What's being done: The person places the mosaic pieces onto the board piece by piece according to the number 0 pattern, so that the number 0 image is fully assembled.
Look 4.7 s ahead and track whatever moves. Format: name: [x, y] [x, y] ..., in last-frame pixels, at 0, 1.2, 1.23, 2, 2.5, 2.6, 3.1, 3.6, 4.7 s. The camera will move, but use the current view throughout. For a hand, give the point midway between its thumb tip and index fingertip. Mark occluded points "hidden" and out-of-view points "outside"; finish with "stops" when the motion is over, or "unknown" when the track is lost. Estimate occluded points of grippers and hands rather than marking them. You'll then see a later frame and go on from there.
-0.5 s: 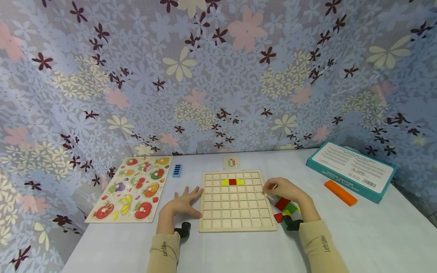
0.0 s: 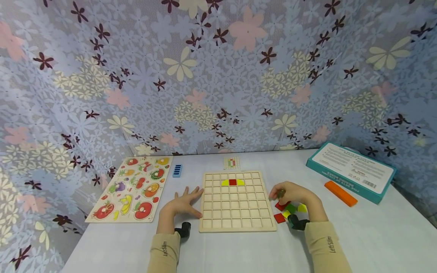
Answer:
red square tile: [281, 206] [276, 194] [276, 193] [266, 186] [262, 186] [261, 186] [259, 188] [252, 186] [242, 188]
right hand: [280, 201] [278, 195] [278, 194] [270, 183] [267, 185] [266, 185] [263, 184] [257, 182] [249, 183]

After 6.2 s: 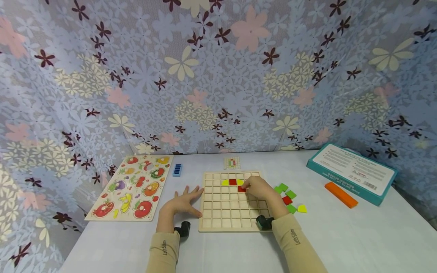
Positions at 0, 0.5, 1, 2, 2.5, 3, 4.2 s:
red square tile: [287, 200] [287, 200] [287, 200] [287, 200] [286, 200] [283, 197] [260, 189]
right hand: [249, 189] [252, 190] [264, 191] [288, 199] [291, 201] [286, 197] [265, 187]

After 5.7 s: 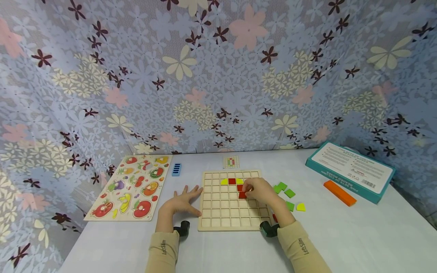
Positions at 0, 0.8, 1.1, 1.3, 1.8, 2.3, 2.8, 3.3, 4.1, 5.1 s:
red square tile: [275, 218] [275, 218] [275, 218] [275, 218] [275, 218] [275, 218] [275, 218] [277, 218] [276, 203] [270, 192]
right hand: [249, 192] [249, 194] [250, 195] [250, 196] [251, 197] [262, 198] [275, 206] [280, 215] [278, 202] [273, 191]

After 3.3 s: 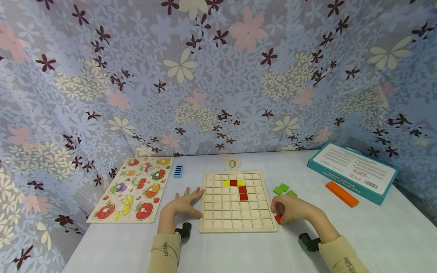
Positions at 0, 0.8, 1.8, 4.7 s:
red square tile: [279, 218] [277, 203] [272, 193] [245, 205]
right hand: [281, 216] [280, 203] [275, 192] [251, 202]

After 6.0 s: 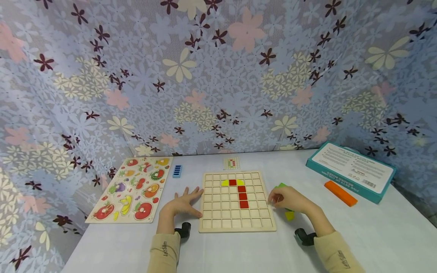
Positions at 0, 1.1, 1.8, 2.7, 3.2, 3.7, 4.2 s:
yellow quarter-circle tile: [290, 215] [285, 210] [267, 202] [253, 204] [245, 212] stops
right hand: [276, 203] [285, 211] [268, 198] [259, 201] [250, 209] [250, 210] [252, 207]

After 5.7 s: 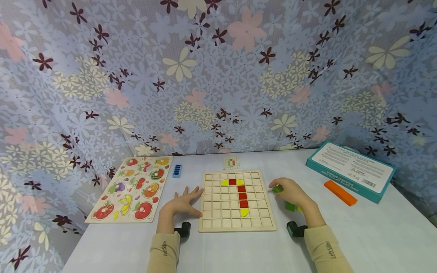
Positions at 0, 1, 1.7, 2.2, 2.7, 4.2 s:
green square tile: [277, 190] [276, 195] [276, 196] [269, 191] [261, 191] [235, 208]
right hand: [277, 191] [278, 195] [279, 193] [272, 190] [264, 189] [240, 203]

